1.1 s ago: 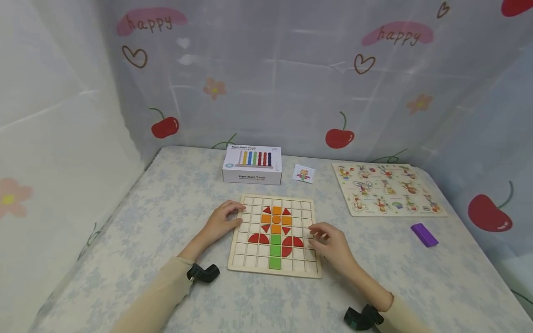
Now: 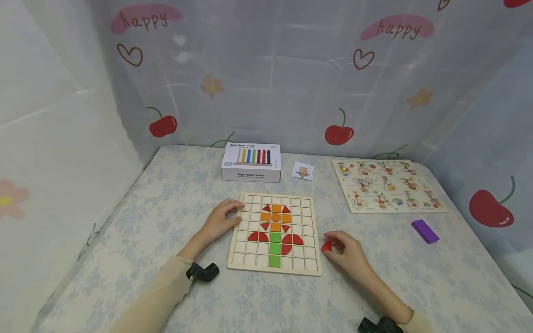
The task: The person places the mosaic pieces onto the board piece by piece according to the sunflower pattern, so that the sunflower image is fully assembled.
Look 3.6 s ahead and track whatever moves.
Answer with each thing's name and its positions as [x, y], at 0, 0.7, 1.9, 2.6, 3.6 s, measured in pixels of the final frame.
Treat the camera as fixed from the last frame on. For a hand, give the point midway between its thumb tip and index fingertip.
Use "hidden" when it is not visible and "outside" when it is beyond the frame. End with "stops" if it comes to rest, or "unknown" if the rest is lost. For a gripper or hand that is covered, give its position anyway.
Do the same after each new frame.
red quarter-circle mosaic piece: [326, 247] [332, 246] [331, 250] [323, 245] [263, 246]
right hand: [326, 244] [329, 244] [333, 247] [322, 242] [260, 243]

